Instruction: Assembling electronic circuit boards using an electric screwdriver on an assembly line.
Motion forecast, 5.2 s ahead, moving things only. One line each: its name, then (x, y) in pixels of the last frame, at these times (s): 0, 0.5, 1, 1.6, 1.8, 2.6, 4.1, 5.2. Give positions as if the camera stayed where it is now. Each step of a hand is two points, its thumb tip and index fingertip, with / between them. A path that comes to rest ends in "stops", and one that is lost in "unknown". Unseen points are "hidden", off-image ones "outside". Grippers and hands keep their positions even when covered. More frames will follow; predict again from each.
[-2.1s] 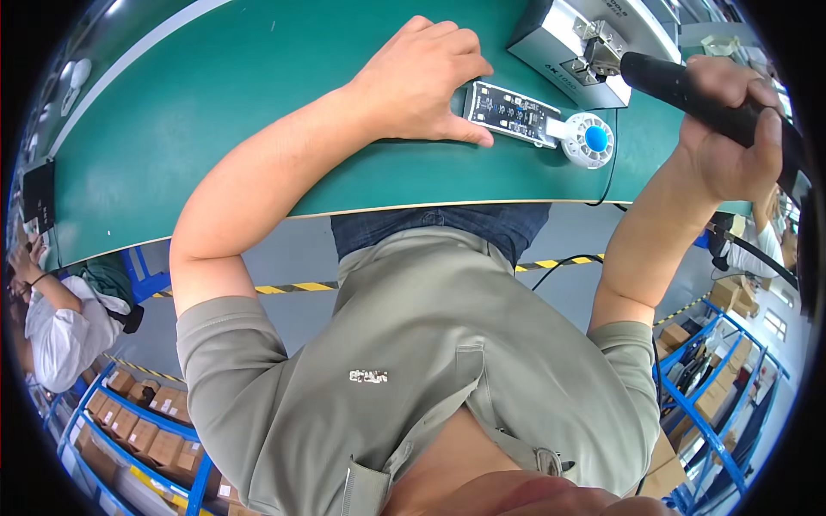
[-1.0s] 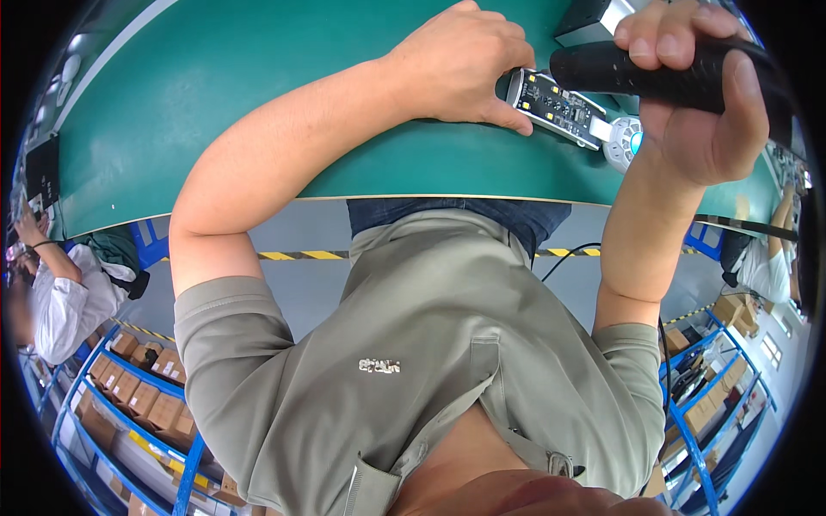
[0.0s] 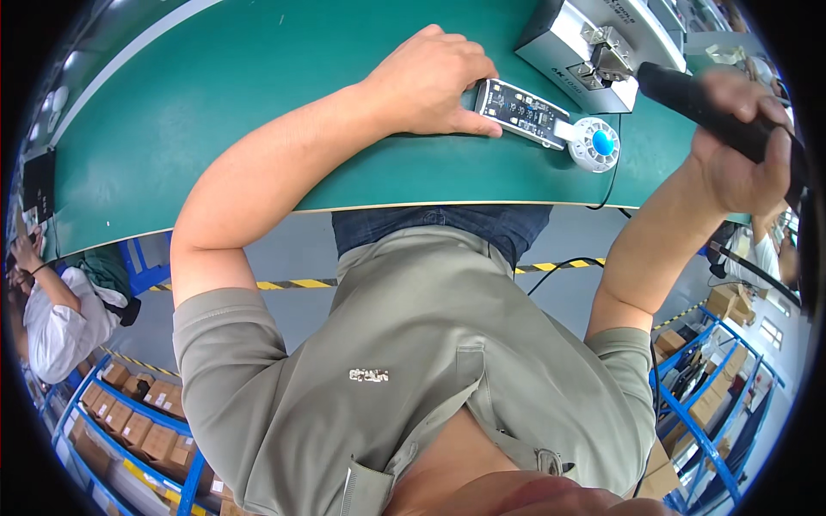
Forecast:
black electric screwdriver: (723, 114) (712, 105) (656, 114) (633, 112) (663, 132) (690, 166) (680, 163) (733, 136)
white handheld fan with exposed circuit board: (547, 123) (550, 123) (538, 125) (518, 133) (540, 132) (479, 67) outside outside
white handheld fan with exposed circuit board: hidden hidden hidden hidden hidden outside (459, 71) (558, 136)
left hand: (488, 124)/(486, 82) (488, 126)/(490, 84) (496, 121)/(500, 82) (493, 122)/(497, 86) (497, 116)/(500, 78) (390, 79)/(407, 41) (509, 108)/(511, 67) (489, 132)/(511, 90)
right hand: (778, 154)/(766, 100) (765, 131)/(743, 74) (708, 141)/(672, 60) (668, 142)/(621, 65) (716, 152)/(699, 92) (711, 169)/(712, 137) (682, 145)/(686, 121) (758, 152)/(745, 108)

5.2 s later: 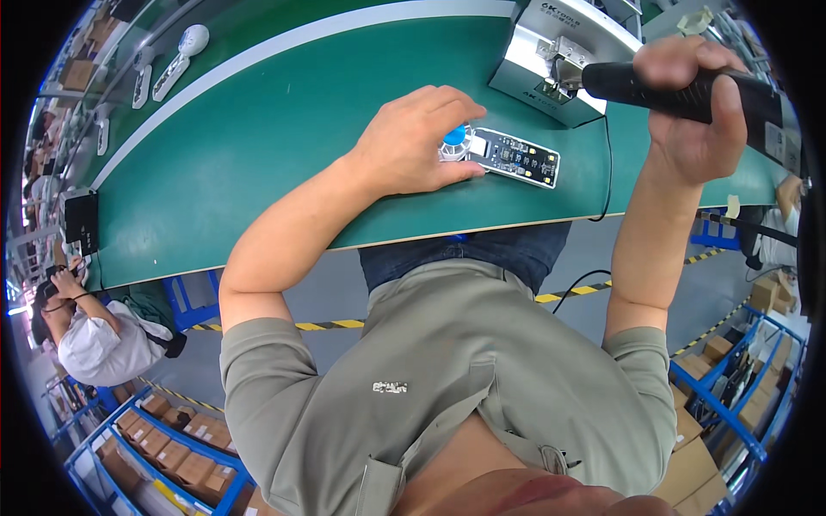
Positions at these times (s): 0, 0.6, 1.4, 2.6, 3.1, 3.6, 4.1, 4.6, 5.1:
black electric screwdriver: (690, 95) (627, 102) (606, 93) (667, 130) (651, 120) (677, 123) (686, 82) (655, 127) (624, 126)
white handheld fan with exposed circuit board: (498, 154) (499, 150) (493, 155) (490, 143) (497, 139) (510, 138) (517, 139) (506, 144) (494, 145)
left hand: (471, 159)/(481, 117) (473, 155)/(484, 118) (470, 157)/(482, 122) (468, 147)/(475, 119) (465, 151)/(475, 120) (458, 153)/(464, 119) (463, 155)/(466, 122) (469, 151)/(474, 117) (469, 149)/(474, 118)
right hand: (725, 102)/(692, 58) (669, 102)/(613, 46) (627, 82)/(567, 42) (717, 135)/(671, 77) (688, 115)/(645, 71) (727, 106)/(696, 65) (689, 62)/(672, 37) (698, 132)/(660, 73) (656, 142)/(604, 83)

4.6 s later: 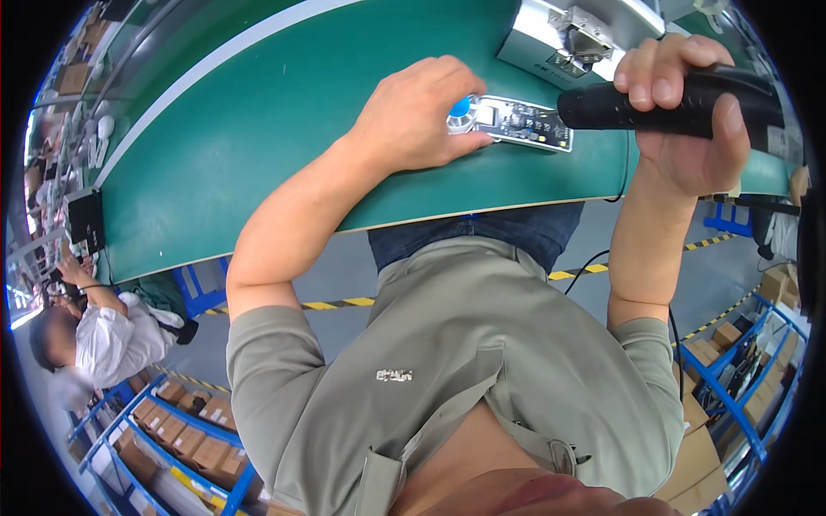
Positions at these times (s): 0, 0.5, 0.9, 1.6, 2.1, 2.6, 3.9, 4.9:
black electric screwdriver: (671, 106) (638, 102) (632, 104) (724, 83) (706, 84) (682, 122) (701, 136) (679, 126)
white handheld fan with exposed circuit board: (508, 121) (502, 122) (501, 121) (505, 119) (512, 119) hidden (516, 125) (214, 41)
right hand: (717, 114)/(676, 46) (672, 121)/(614, 54) (636, 143)/(592, 81) unknown

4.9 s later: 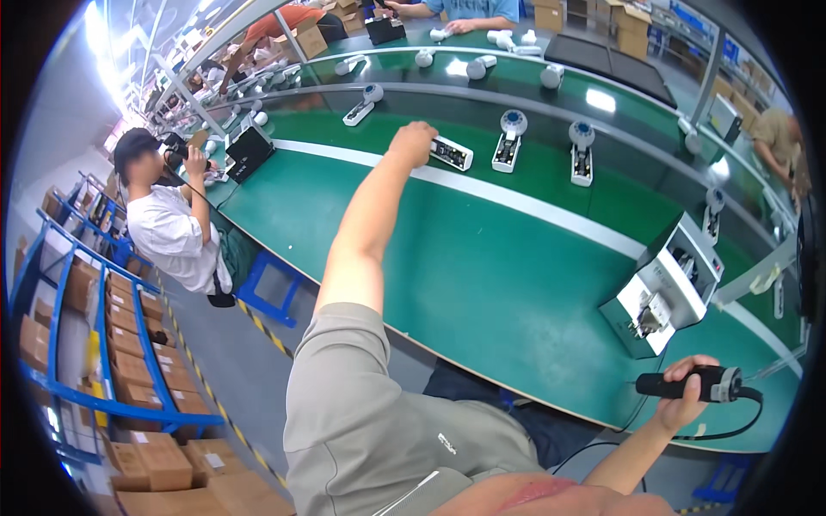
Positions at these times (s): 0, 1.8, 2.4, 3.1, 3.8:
white handheld fan with exposed circuit board: (439, 150) (411, 130) stops
left hand: (426, 151)/(431, 135) (465, 310)/(438, 258) (409, 423)/(406, 369) (493, 292)/(478, 244) (598, 178)/(607, 165)

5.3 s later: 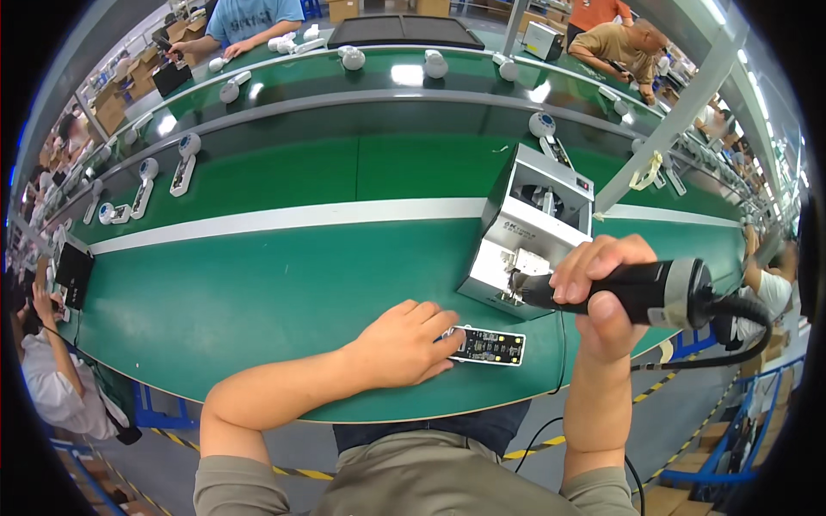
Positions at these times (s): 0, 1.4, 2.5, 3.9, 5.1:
black electric screwdriver: (619, 290) (643, 287) (621, 297) (618, 279) (639, 262)
white handheld fan with exposed circuit board: (475, 344) (485, 311) (531, 283) (563, 271) (575, 263)
left hand: (446, 355)/(457, 332) (452, 345)/(461, 325) (458, 346)/(468, 323) (486, 329)/(498, 309) (509, 322)/(517, 302)
right hand: (597, 296)/(603, 256) (668, 289)/(670, 244) (611, 303)/(607, 276) (612, 294)/(598, 261) (654, 270)/(643, 244)

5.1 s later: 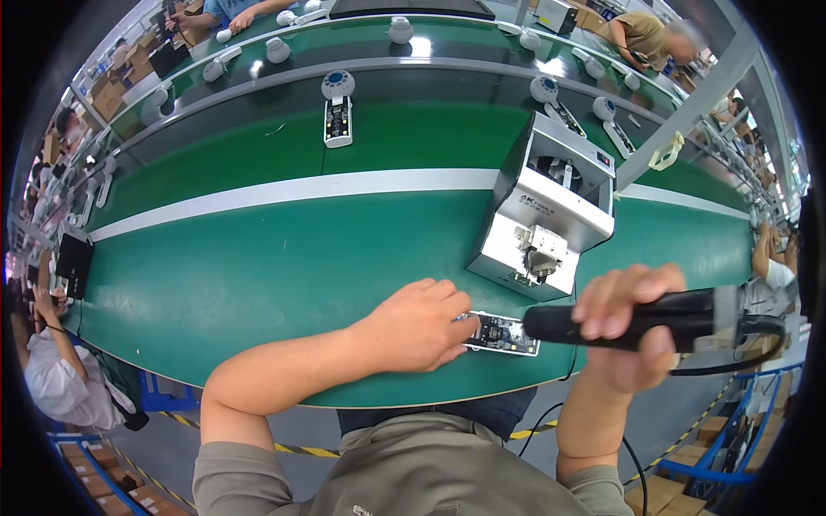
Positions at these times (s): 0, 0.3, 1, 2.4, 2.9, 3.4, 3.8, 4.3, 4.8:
black electric screwdriver: (632, 321) (657, 288) (648, 348) (619, 319) (622, 328) (624, 314) (617, 315) (623, 319) (617, 324)
white handheld fan with exposed circuit board: (488, 333) (492, 328) (484, 332) (325, 160) (237, 178) stops
left hand: (457, 340)/(468, 319) (461, 339)/(469, 318) (443, 345)/(455, 324) (318, 176)/(324, 156) (489, 430)/(495, 415) (525, 357)/(523, 350) (512, 395)/(510, 385) (552, 336)/(545, 322) (482, 402)/(481, 393)
right hand: (653, 343)/(647, 289) (664, 301)/(666, 258) (650, 364)/(650, 317) (612, 312)/(619, 287) (619, 320)/(620, 299) (614, 301)/(615, 283) (623, 304)/(620, 285) (623, 318)/(623, 288) (610, 324)/(614, 292)

